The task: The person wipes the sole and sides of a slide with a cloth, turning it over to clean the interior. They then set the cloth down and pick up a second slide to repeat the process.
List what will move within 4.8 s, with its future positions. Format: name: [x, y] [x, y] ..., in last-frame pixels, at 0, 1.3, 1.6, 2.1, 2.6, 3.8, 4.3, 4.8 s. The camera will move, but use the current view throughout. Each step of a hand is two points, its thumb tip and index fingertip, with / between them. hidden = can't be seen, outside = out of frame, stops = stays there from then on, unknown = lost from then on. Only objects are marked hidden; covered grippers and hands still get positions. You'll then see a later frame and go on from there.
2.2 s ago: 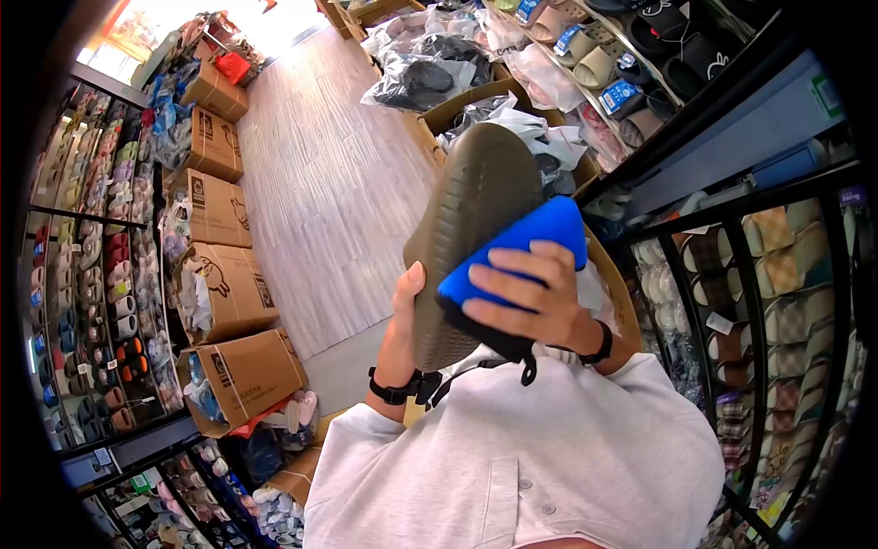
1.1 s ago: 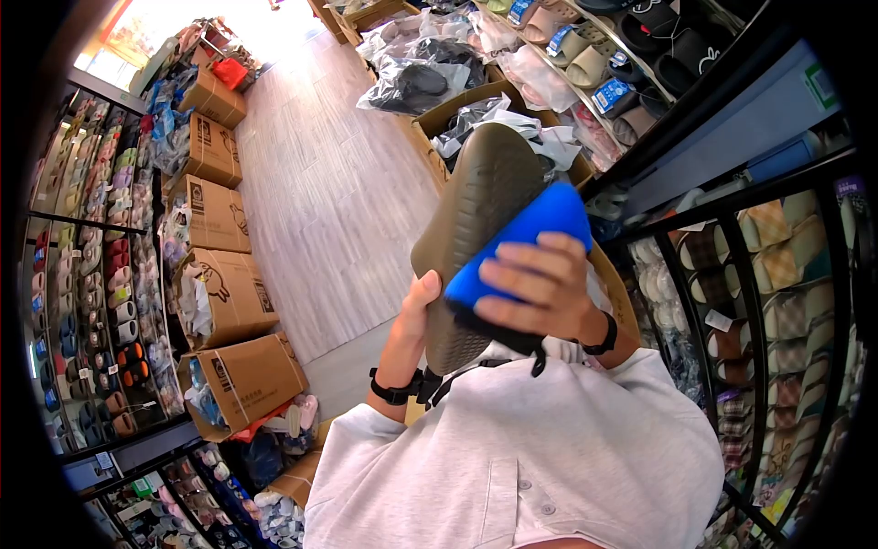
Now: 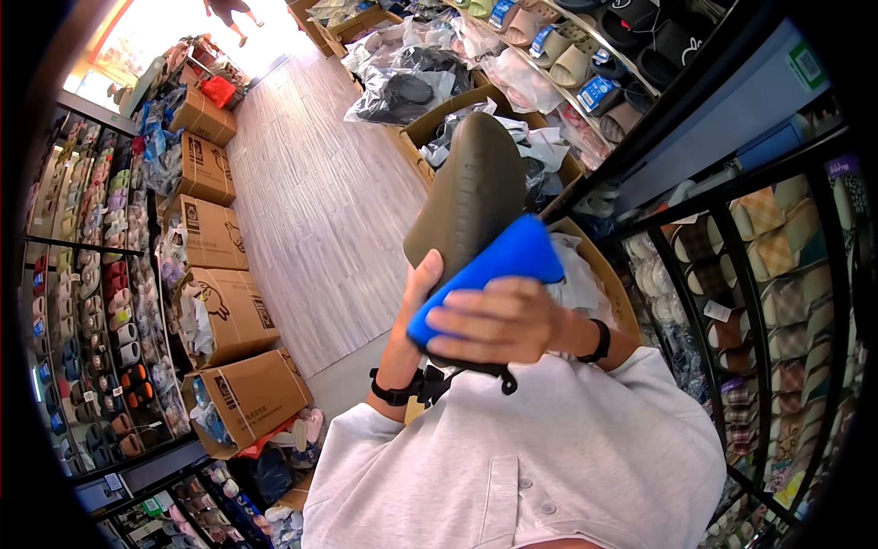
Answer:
olive-brown slide sandal: [464, 233] [449, 234] [448, 237] [455, 240] [458, 238] [472, 228] [483, 222] [504, 213]
blue and black cleaning cloth: [486, 292] [476, 264] [489, 243] [504, 246] [499, 263] [508, 263] [536, 234] [544, 239]
left hand: [420, 249]/[461, 240] [393, 253]/[450, 236] [401, 256]/[452, 238] [416, 255]/[452, 232] [379, 237]/[452, 223] [399, 214]/[472, 214] [416, 204]/[484, 210] [433, 188]/[504, 198]
right hand: [467, 336]/[437, 331] [455, 304]/[430, 296] [468, 288]/[443, 272] [480, 280]/[465, 264] [471, 296]/[446, 284] [485, 288]/[460, 275] [507, 263]/[487, 241] [518, 264]/[498, 244]

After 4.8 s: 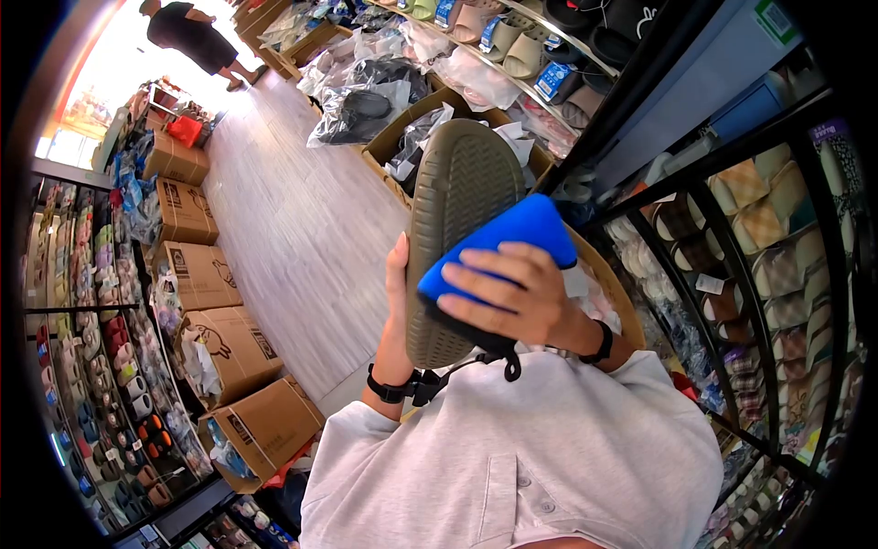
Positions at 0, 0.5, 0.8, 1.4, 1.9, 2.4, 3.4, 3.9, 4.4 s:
olive-brown slide sandal: [460, 240] [449, 238] [444, 241] [443, 245] [427, 261] [414, 281] [342, 278] [272, 290] [222, 330]
blue and black cleaning cloth: [497, 270] [493, 259] [486, 253] [458, 306] [457, 290] [457, 287] [340, 301] [247, 314] [199, 343]
left hand: [382, 229]/[458, 222] [378, 228]/[455, 220] [373, 228]/[449, 223] [368, 242]/[438, 229] [356, 268]/[432, 246] [354, 290]/[411, 256] [281, 299]/[330, 266] [237, 312]/[260, 280] [211, 367]/[214, 330]
right hand: [474, 299]/[448, 286] [468, 289]/[441, 276] [462, 286]/[434, 269] [442, 339]/[411, 334] [439, 329]/[407, 325] [439, 316]/[411, 305] [332, 334]/[302, 326] [253, 337]/[231, 338] [210, 358]/[199, 370]

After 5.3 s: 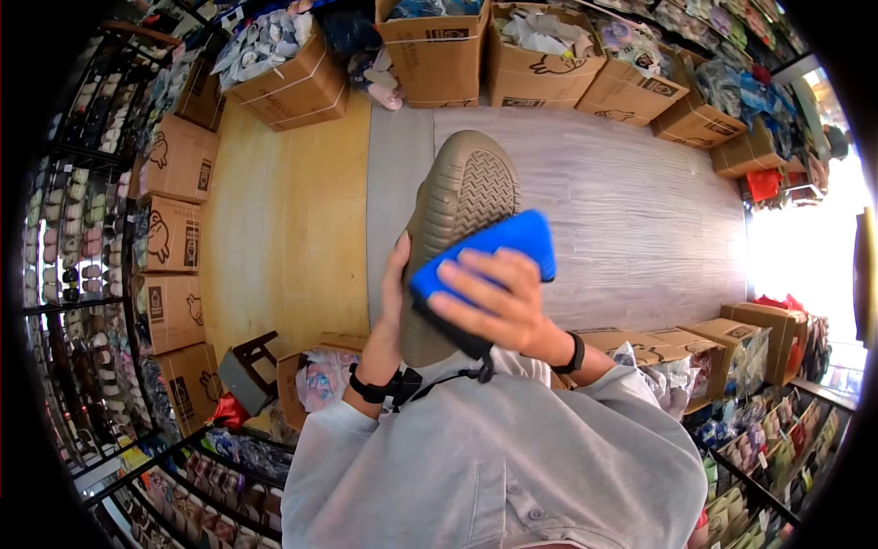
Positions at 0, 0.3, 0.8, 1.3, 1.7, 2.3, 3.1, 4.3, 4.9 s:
olive-brown slide sandal: [454, 244] [461, 258] [489, 257] [413, 253] [314, 253] [236, 293] [189, 281] [148, 264] [134, 315]
blue and black cleaning cloth: [481, 279] [519, 257] [544, 262] [439, 261] [313, 290] [215, 304] [179, 305] [125, 256] [114, 314]
left hand: [388, 230]/[449, 220] [403, 239]/[457, 229] [431, 233]/[484, 228] [362, 235]/[412, 223] [269, 249]/[304, 226] [212, 299]/[230, 271] [176, 302]/[181, 275] [137, 293]/[148, 262] [128, 341]/[131, 314]
right hand: [462, 303]/[438, 288] [495, 283]/[478, 260] [521, 282]/[502, 262] [427, 288]/[395, 269] [317, 311]/[283, 307] [227, 321]/[202, 321] [186, 317]/[176, 328] [132, 266]/[120, 276] [123, 324]/[115, 334]

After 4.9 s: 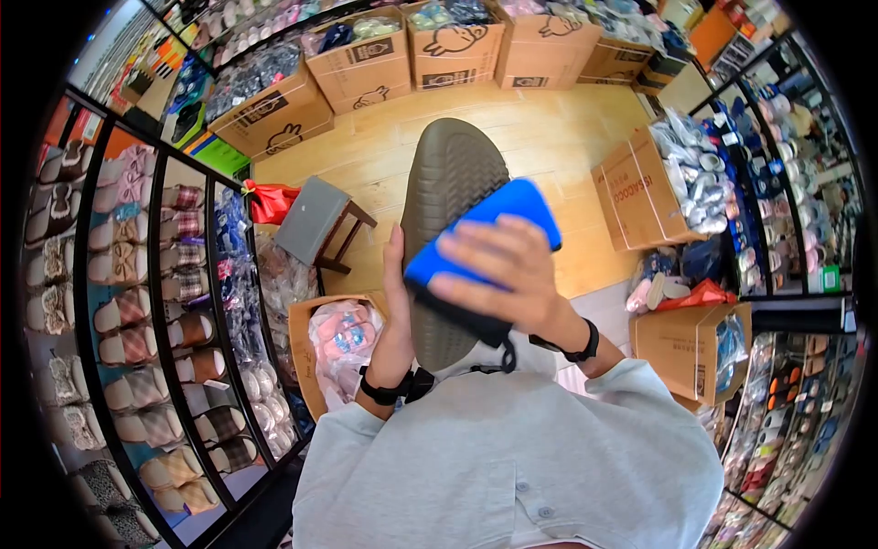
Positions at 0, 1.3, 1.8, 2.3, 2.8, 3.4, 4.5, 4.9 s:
olive-brown slide sandal: [451, 240] [263, 199] [262, 177] [235, 167] [215, 179] [212, 178] [208, 180] [196, 198]
blue and black cleaning cloth: [481, 258] [272, 156] [258, 143] [223, 135] [191, 153] [190, 158] [195, 187] [181, 179]
left hand: [386, 220]/[441, 206] [234, 241]/[249, 201] [233, 201]/[265, 182] [205, 190]/[238, 162] [190, 208]/[215, 177] [189, 204]/[218, 182] [187, 211]/[215, 181] [173, 229]/[195, 201]
right hand: [462, 297]/[434, 280] [275, 183]/[254, 168] [265, 167]/[241, 169] [229, 152]/[206, 155] [196, 173]/[176, 174] [196, 178]/[176, 180] [197, 208]/[181, 213] [187, 204]/[169, 206]

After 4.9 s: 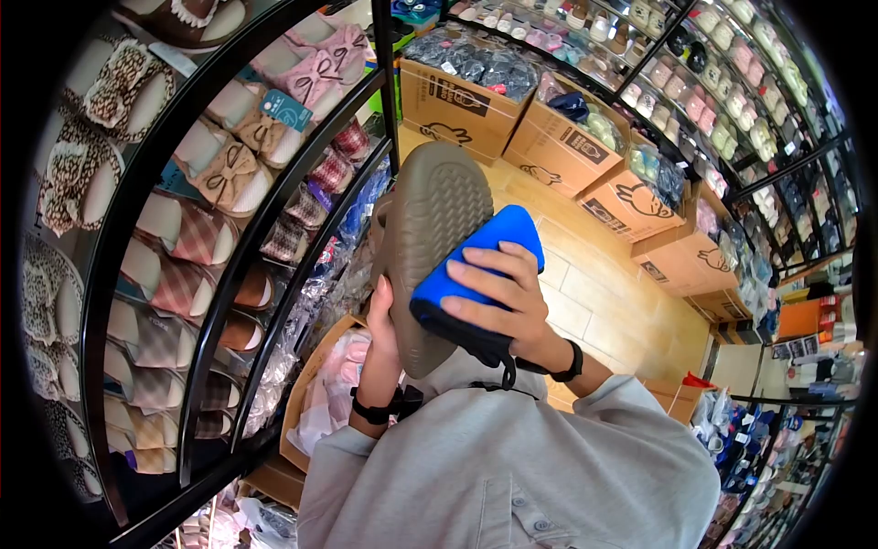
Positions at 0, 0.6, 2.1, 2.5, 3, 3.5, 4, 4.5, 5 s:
olive-brown slide sandal: [429, 258] [427, 276] [418, 290] [419, 289] [400, 300] [367, 326] [356, 355] [358, 343] [366, 331]
blue and black cleaning cloth: [479, 281] [462, 286] [432, 370] [429, 370] [436, 303] [377, 305] [331, 341] [350, 349] [376, 321]
left hand: [372, 273]/[414, 242] [370, 288]/[402, 261] [341, 296]/[391, 266] [345, 302]/[398, 270] [350, 323]/[396, 293] [333, 340]/[369, 310] [331, 369]/[331, 326] [321, 363]/[352, 329] [319, 354]/[356, 314]
right hand: [456, 318]/[436, 307] [438, 318]/[421, 304] [432, 408]/[398, 406] [423, 399]/[392, 399] [413, 340]/[392, 326] [369, 337]/[338, 318] [338, 372]/[299, 365] [362, 393]/[325, 398] [379, 366]/[341, 367]

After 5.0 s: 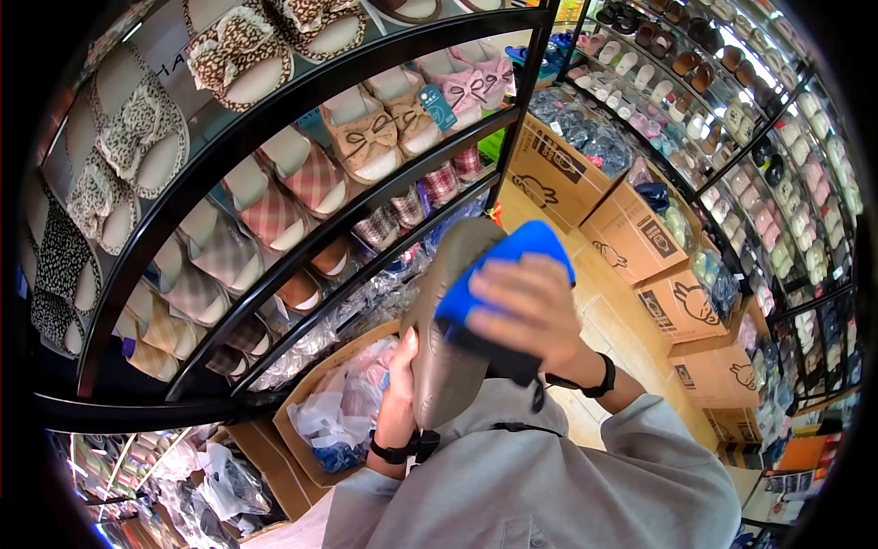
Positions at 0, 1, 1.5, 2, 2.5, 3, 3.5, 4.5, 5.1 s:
olive-brown slide sandal: [454, 321] [482, 327] [541, 315] [637, 321] [713, 356] [722, 420] [714, 482] [711, 525] outside
blue and black cleaning cloth: [505, 296] [548, 313] [598, 335] [673, 352] [709, 386] [730, 431] [742, 488] outside outside
left hand: [406, 325]/[445, 305] [419, 318]/[463, 310] [486, 292]/[524, 289] [611, 282]/[633, 292] [709, 320]/[717, 336] [736, 385]/[730, 403] [732, 453]/[727, 475] [723, 517]/[713, 532] outside
right hand: [485, 341]/[460, 325] [521, 351]/[507, 326] [577, 360]/[569, 340] [656, 370]/[655, 349] [698, 392]/[701, 374] [727, 428]/[738, 408] [742, 477]/[756, 469] [728, 538]/[732, 547] outside

